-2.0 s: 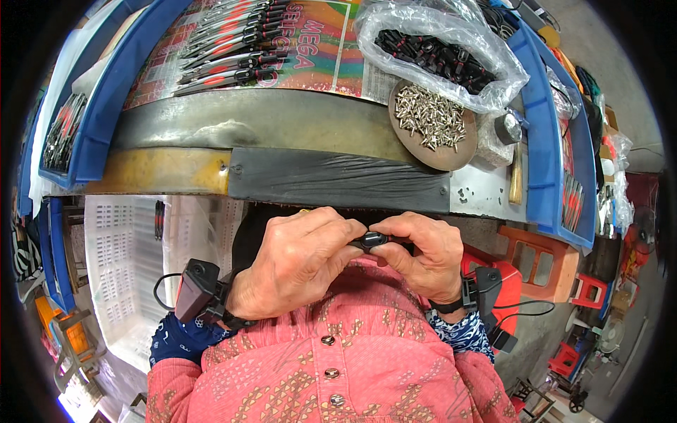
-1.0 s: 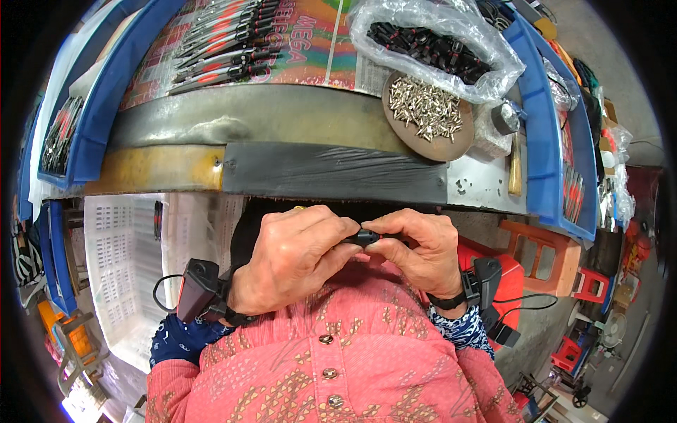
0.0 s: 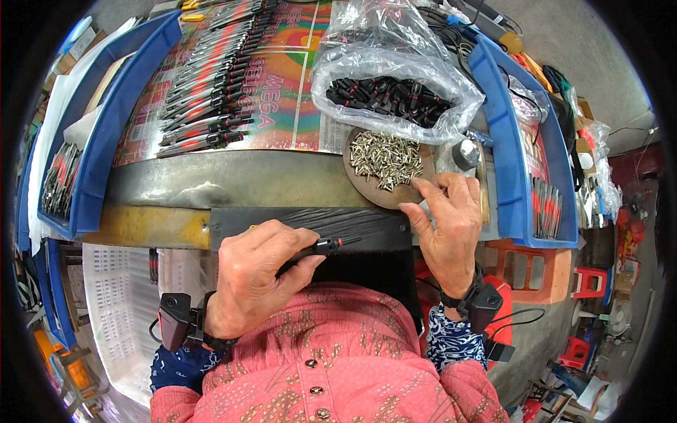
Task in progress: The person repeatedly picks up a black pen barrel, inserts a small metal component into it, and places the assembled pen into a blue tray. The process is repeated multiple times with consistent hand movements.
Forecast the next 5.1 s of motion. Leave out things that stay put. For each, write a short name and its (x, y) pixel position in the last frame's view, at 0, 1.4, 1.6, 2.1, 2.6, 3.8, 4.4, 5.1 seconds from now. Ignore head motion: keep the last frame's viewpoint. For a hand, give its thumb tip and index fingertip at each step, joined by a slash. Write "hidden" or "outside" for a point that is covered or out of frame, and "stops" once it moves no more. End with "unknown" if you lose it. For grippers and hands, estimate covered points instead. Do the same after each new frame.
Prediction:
drawing compass with black head: (315, 249) (335, 267) (335, 266) (335, 264) (338, 259) (343, 264) (331, 241) (322, 233)
left hand: (312, 260)/(310, 239) (322, 280)/(323, 261) (321, 280)/(322, 261) (319, 277)/(323, 259) (321, 270)/(323, 255) (325, 273)/(329, 258) (322, 255)/(322, 235) (312, 247)/(311, 228)
right hand: (403, 208)/(421, 181) (348, 260)/(352, 251) (348, 260)/(353, 253) (348, 260)/(349, 256) (349, 257)/(345, 240) (347, 252)/(351, 249) (391, 206)/(398, 188) (385, 211)/(392, 191)

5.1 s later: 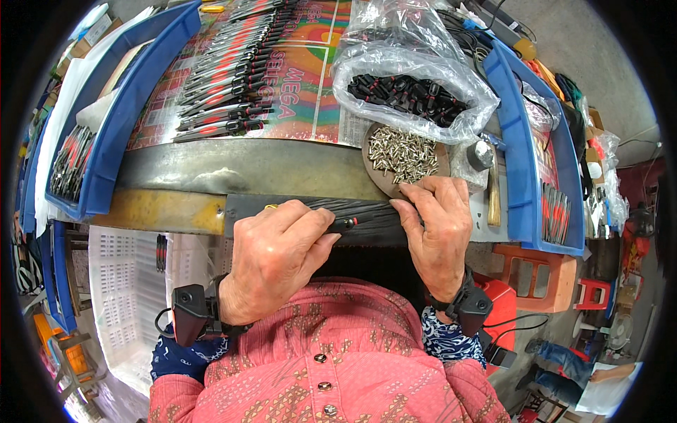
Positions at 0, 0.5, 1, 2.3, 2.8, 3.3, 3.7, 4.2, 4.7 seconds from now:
drawing compass with black head: (338, 224) (335, 229) (335, 239) (348, 242) (349, 245) (349, 246) (353, 244) (352, 249) (355, 244)
small silver screw: hidden hidden (395, 212) (356, 239) (364, 241) hidden hidden hidden hidden
left hand: (327, 239)/(328, 218) (326, 245)/(324, 228) (330, 254)/(323, 236) (331, 257)/(334, 238) (332, 258)/(336, 239) (332, 258)/(338, 243) (336, 253)/(340, 241) (334, 258)/(340, 244) (342, 255)/(342, 245)
right hand: (399, 207)/(408, 187) (401, 202)/(405, 191) (401, 214)/(406, 212) (357, 249)/(365, 240) (367, 241)/(356, 231) (357, 238)/(349, 241) (364, 233)/(354, 236) (362, 241)/(354, 240) (363, 231)/(353, 232)

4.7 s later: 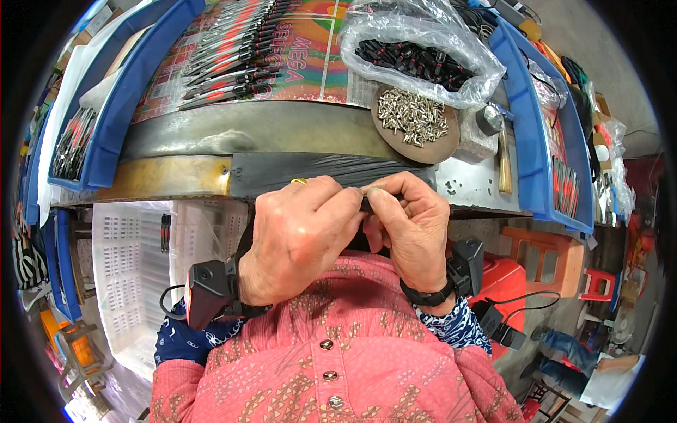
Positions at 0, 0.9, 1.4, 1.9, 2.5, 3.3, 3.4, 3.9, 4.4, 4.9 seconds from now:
drawing compass with black head: (365, 203) (365, 209) (361, 206) (358, 207) (363, 209) (363, 208) (361, 209) (354, 201) (241, 61) (237, 5)
left hand: (352, 215)/(352, 203) (348, 216)/(354, 202) (351, 215)/(355, 198) (354, 217)/(356, 198) (351, 216)/(351, 207) (352, 219)/(349, 208) (353, 220)/(350, 209) (349, 212)/(343, 196) (241, 70)/(235, 51) (227, 13)/(232, 2)
right hand: (374, 190)/(363, 192) (373, 195)/(367, 201) (381, 196)/(370, 194) (381, 192)/(369, 196) (371, 197)/(366, 201) (375, 195)/(368, 201) (373, 197)/(368, 203) (385, 192)/(379, 180) (423, 165)/(419, 161) (418, 176)/(417, 170)

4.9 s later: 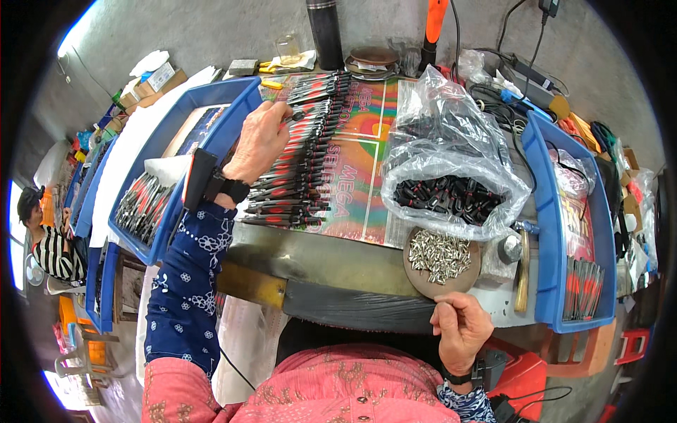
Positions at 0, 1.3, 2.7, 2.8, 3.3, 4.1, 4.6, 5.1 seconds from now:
drawing compass with black head: (291, 116) (320, 90) hidden hidden hidden hidden hidden hidden
left hand: (283, 124)/(286, 112) (314, 103)/(321, 93) (163, 192)/(165, 190) (165, 193)/(167, 189) (165, 192)/(168, 186) (153, 184)/(154, 181) (137, 174)/(141, 167) (171, 186)/(175, 176)
right hand: (438, 303)/(438, 298) (435, 317)/(434, 307) (456, 293)/(451, 291) (455, 295)/(453, 292) (450, 302)/(447, 302) (584, 272)/(581, 270) (572, 266)/(575, 253) (573, 278)/(576, 281)

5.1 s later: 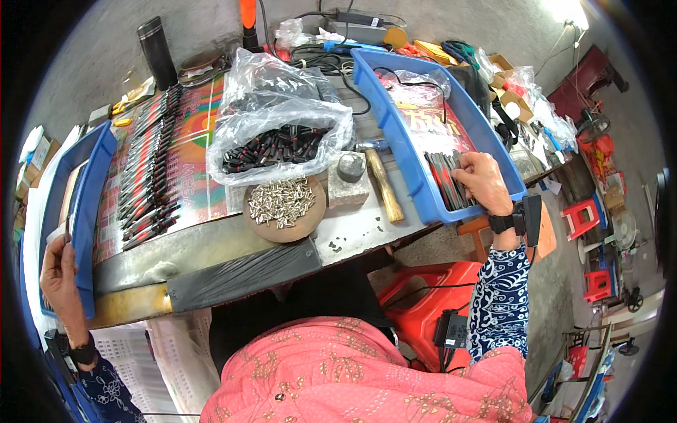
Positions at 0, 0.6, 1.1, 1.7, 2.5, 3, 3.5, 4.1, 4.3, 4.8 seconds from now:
grey and red compass leg: (66, 239) (156, 255) (219, 298) (240, 295) (248, 298) (253, 297) (252, 296) (214, 236) (203, 218) (210, 231)
grey and red compass leg: (457, 178) (388, 211) (262, 289) (253, 297) (258, 299) (258, 296) (258, 294) (219, 234) (209, 218) (216, 231)
left hand: (68, 248)/(68, 239) (156, 277)/(152, 266) (218, 295)/(222, 284) (239, 296)/(243, 291) (244, 296)/(252, 294) (245, 291)/(248, 295) (245, 286)/(246, 289) (205, 216)/(214, 220) (197, 201)/(204, 197) (203, 218)/(211, 216)
right hand: (456, 173)/(462, 176) (379, 199)/(384, 206) (255, 300)/(244, 266) (249, 311)/(234, 271) (253, 308)/(238, 268) (255, 306)/(243, 265) (253, 302)/(241, 263) (206, 239)/(202, 205) (195, 220)/(192, 190) (210, 227)/(202, 200)

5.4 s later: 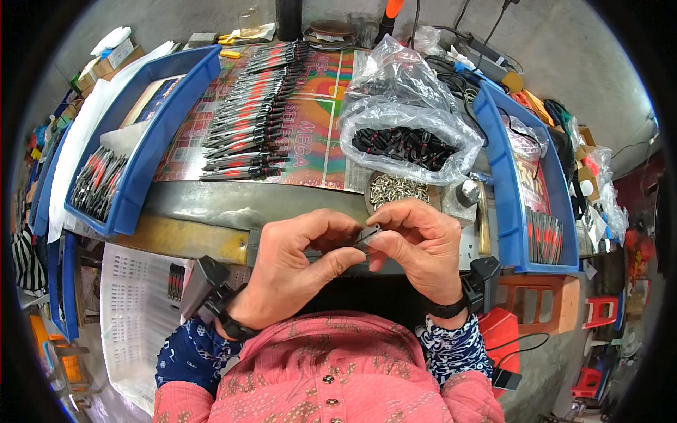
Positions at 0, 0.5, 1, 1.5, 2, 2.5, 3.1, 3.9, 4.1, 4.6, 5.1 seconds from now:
grey and red compass leg: (359, 239) (339, 236) (320, 229) (318, 227) (325, 248) (345, 270) (345, 275) (346, 289) (344, 291) (337, 293) (338, 299)
grey and red compass leg: (364, 238) (343, 240) (323, 233) (321, 231) (328, 251) (348, 275) (348, 280) (348, 292) (346, 295) (340, 296) (340, 301)
black plastic compass head: hidden hidden hidden (431, 146) (407, 190) (381, 259) (370, 267) (362, 285) (362, 286) (359, 290) (357, 297)
left hand: (358, 257)/(355, 235) (345, 246)/(346, 225) (324, 237)/(324, 220) (323, 236)/(322, 216) (324, 259)/(324, 241) (337, 283)/(340, 266) (336, 283)/(344, 268) (341, 296)/(348, 282) (340, 298)/(346, 283) (342, 302)/(342, 286) (343, 308)/(342, 292)
right hand: (372, 238)/(370, 221) (378, 218)/(380, 205) (427, 143)/(438, 139) (429, 147)/(437, 138) (402, 199)/(410, 184) (383, 259)/(374, 242) (378, 262)/(370, 251) (363, 283)/(358, 272) (359, 296)/(356, 274) (353, 298)/(354, 279) (354, 304)/(353, 285)

